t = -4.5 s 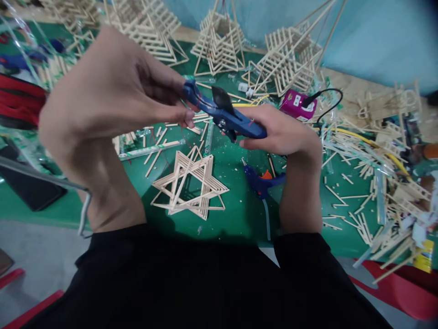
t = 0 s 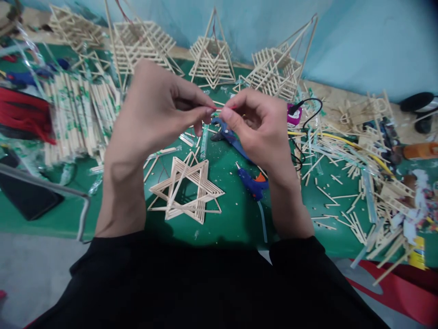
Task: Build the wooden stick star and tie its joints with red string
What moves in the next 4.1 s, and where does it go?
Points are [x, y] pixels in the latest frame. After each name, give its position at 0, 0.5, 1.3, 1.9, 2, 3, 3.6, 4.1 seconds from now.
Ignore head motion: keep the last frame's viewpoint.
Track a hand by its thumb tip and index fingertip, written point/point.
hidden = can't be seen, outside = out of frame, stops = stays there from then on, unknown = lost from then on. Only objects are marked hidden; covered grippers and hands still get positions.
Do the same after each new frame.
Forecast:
layered wooden stick star: [187, 189] [187, 189] [187, 189] [187, 189] [183, 185] [190, 190] [202, 183] [214, 173]
thin red string piece: [219, 110] [241, 99] [221, 170] [219, 193] [222, 194] [213, 185] [227, 176] [238, 167]
thin red string piece: [213, 110] [200, 92] hidden hidden hidden [158, 172] stops
left hand: [221, 106]/[214, 111] [206, 89]/[199, 98] unknown
right hand: [210, 105]/[217, 116] [238, 85]/[246, 110] [230, 167]/[233, 176] [222, 193]/[227, 201] [224, 200]/[228, 208] [213, 182]/[218, 190] [228, 174]/[232, 183] [242, 163]/[246, 173]

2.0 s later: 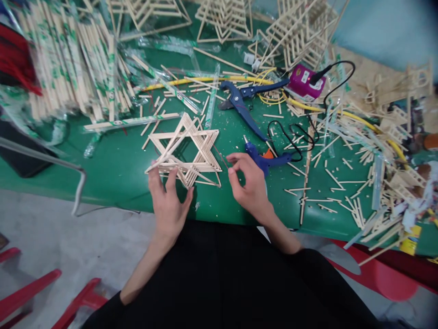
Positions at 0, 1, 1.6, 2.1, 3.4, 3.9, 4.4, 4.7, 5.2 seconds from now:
layered wooden stick star: [185, 151] [192, 158] [205, 152] [218, 143] [245, 124] [209, 176] [208, 174] stops
wooden stick pyramid frame: [184, 162] [184, 162] [184, 162] [184, 162] hidden [128, 134] stops
thin red string piece: [226, 164] [216, 156] [233, 146] [246, 138] [284, 133] [232, 174] [228, 174] [220, 176] [224, 178]
left hand: [190, 187]/[177, 167] [184, 194]/[180, 174] [195, 186]/[194, 165] [213, 191]/[208, 168] unknown
right hand: [228, 171]/[231, 179] [217, 152]/[221, 160] [234, 143]/[238, 154] [250, 132]/[254, 144] [289, 129]/[285, 143] [237, 170]/[235, 180] [230, 176]/[228, 182] [224, 178]/[218, 186] [229, 172]/[223, 182]

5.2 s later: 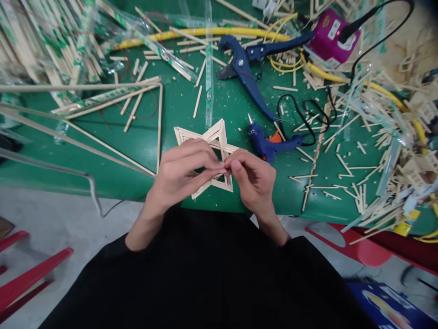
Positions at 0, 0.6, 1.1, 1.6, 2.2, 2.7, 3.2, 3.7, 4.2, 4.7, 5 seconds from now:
thin red string piece: [225, 168] [234, 160] [234, 153] [250, 150] [228, 157] [239, 153] [239, 153] [238, 154] [228, 155] stops
left hand: [228, 171]/[223, 173] [219, 153]/[214, 152] [220, 147]/[225, 149] [219, 155]/[229, 149] [210, 159]/[217, 161] [216, 157]/[217, 161] [214, 160]/[216, 163] [220, 159]/[216, 164] stops
right hand: [231, 161]/[224, 174] [246, 157]/[239, 166] [249, 158]/[242, 159] [274, 149]/[267, 153] [245, 154]/[241, 157] [256, 153]/[250, 156] [258, 154]/[254, 155] [255, 155]/[250, 156] [243, 153]/[235, 156] [237, 162]/[230, 159] [240, 159]/[235, 158]

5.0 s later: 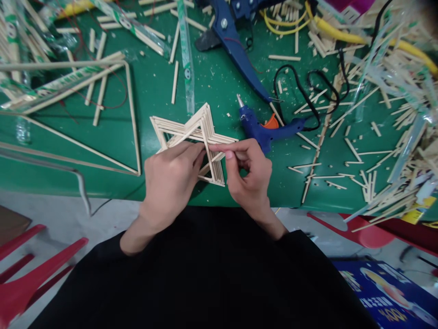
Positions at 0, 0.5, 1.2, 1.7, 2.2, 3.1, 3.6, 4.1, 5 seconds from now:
left hand: [201, 151]/[203, 155] [200, 149]/[205, 156] [194, 153]/[201, 156] [205, 151]/[211, 156] [207, 150]/[214, 155] [200, 148]/[209, 146] [198, 150]/[206, 146] [202, 153]/[206, 154] [197, 151]/[204, 155]
right hand: [225, 153]/[218, 152] [227, 146]/[224, 148] [233, 149]/[229, 151] [224, 144]/[216, 149] [217, 137]/[212, 136] [210, 145]/[203, 150] [212, 144]/[205, 151] [212, 142]/[206, 149] [214, 144]/[202, 147]

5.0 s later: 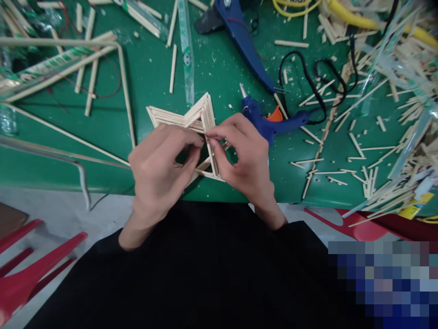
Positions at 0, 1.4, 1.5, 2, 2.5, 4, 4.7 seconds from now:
left hand: [197, 144]/[204, 148] [200, 141]/[210, 137] [199, 141]/[207, 136] [205, 143]/[205, 150] [199, 142]/[209, 139] [198, 137]/[204, 141] [189, 136]/[193, 141]
right hand: [215, 136]/[202, 140] [214, 135]/[207, 143] [214, 135]/[207, 142] [214, 135]/[208, 144] [215, 136]/[209, 142] [214, 140]/[208, 147] [215, 140]/[210, 148]

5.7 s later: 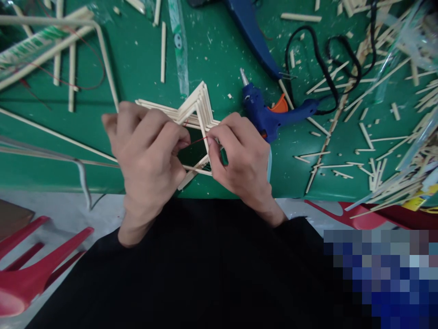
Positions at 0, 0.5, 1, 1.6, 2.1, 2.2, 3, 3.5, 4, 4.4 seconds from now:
left hand: [171, 134]/[183, 148] [169, 135]/[184, 147] [173, 135]/[183, 147] [192, 144]/[201, 131] [196, 145]/[203, 141] [196, 145]/[204, 142] [199, 146]/[200, 146] [197, 146]/[200, 146] [198, 147]/[203, 141] [197, 146]/[203, 141]

